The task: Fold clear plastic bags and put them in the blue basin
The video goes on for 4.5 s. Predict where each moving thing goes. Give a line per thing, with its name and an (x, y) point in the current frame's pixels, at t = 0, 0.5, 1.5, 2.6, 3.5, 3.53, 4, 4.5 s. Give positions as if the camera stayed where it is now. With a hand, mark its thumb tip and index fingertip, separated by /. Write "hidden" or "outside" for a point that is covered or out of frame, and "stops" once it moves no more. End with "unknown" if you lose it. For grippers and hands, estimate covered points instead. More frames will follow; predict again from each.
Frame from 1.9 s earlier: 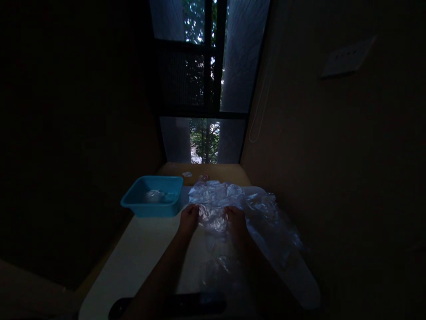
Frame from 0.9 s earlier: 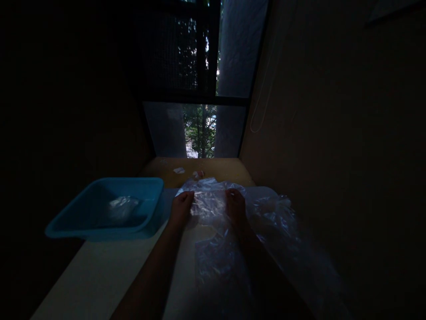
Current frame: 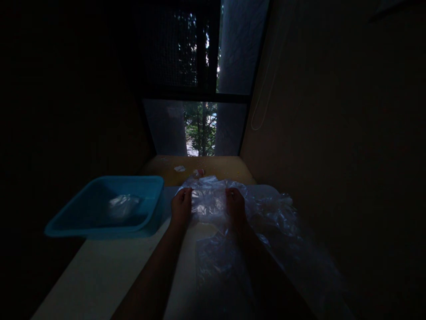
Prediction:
clear plastic bag: (208, 204) (208, 204) (209, 204) (209, 204) (209, 205) (210, 205) (208, 216) (207, 203)
left hand: (190, 190)/(194, 193) (190, 190)/(193, 192) (189, 191)/(193, 193) (190, 190)/(193, 193) (179, 186)/(189, 187) (178, 185)/(190, 187) (201, 196)/(210, 202) (203, 196)/(205, 197)
right hand: (228, 190)/(225, 193) (227, 190)/(225, 193) (228, 190)/(225, 193) (228, 190)/(225, 192) (231, 189)/(227, 190) (231, 189)/(227, 191) (222, 193)/(221, 195) (223, 190)/(221, 200)

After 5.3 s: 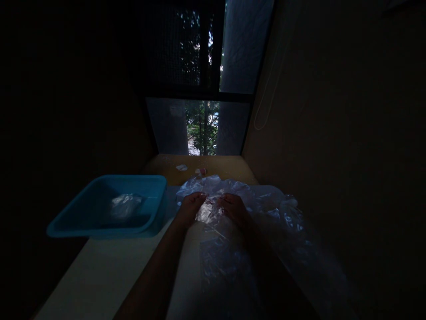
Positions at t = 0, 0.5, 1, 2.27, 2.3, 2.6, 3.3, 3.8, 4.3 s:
left hand: (208, 197)/(208, 200) (209, 199)/(209, 202) (208, 198)/(210, 197) (203, 201)/(204, 202) (203, 201)/(204, 202) (204, 202)/(202, 202) (209, 199)/(209, 202) (214, 206)/(214, 211) (216, 206)/(214, 213)
right hand: (218, 200)/(222, 206) (218, 201)/(222, 206) (220, 199)/(224, 205) (225, 198)/(218, 191) (225, 197)/(218, 191) (219, 201)/(218, 192) (221, 197)/(218, 195) (216, 202)/(214, 203) (216, 202)/(215, 205)

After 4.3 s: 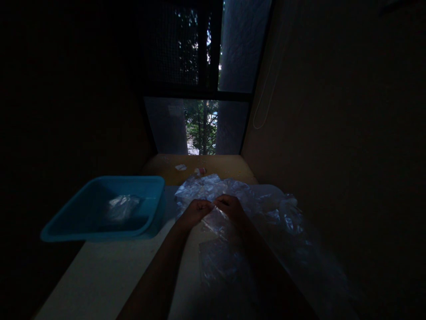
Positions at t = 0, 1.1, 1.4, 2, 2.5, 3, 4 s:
clear plastic bag: (214, 215) (208, 205) (209, 205) (211, 203) stops
left hand: (215, 206)/(213, 214) (200, 194)/(202, 198) (201, 193)/(202, 198) (204, 192)/(205, 196) stops
right hand: (215, 203)/(215, 206) (219, 199)/(220, 205) (222, 196)/(223, 203) (218, 199)/(222, 205) (219, 198)/(223, 205) stops

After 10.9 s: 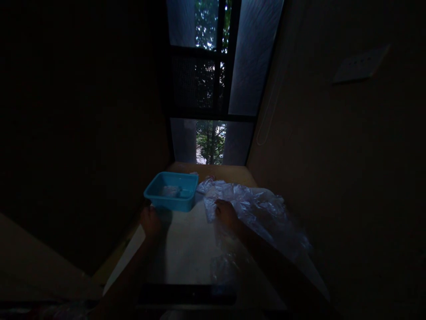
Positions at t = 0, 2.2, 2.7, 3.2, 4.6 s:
clear plastic bag: (213, 203) (226, 196) (225, 213) (226, 217) (223, 213)
right hand: (217, 209)/(213, 204) (229, 213)/(222, 209) (235, 197)/(226, 202) unknown

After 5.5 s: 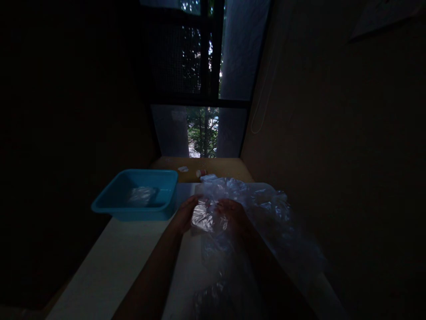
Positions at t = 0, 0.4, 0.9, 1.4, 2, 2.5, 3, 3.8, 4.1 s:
left hand: (201, 201)/(204, 196) (204, 204)/(207, 199) (203, 203)/(206, 198) (204, 204)/(207, 198) (202, 201)/(206, 198) (202, 203)/(205, 197) (202, 206)/(199, 206) (201, 203)/(205, 201) (200, 200)/(204, 197)
right hand: (219, 208)/(218, 203) (224, 203)/(221, 202) (213, 215)/(218, 207) (218, 208)/(217, 208) (228, 198)/(230, 193) (222, 205)/(223, 206) (227, 205)/(225, 205) (227, 205)/(228, 205) (231, 201)/(230, 193)

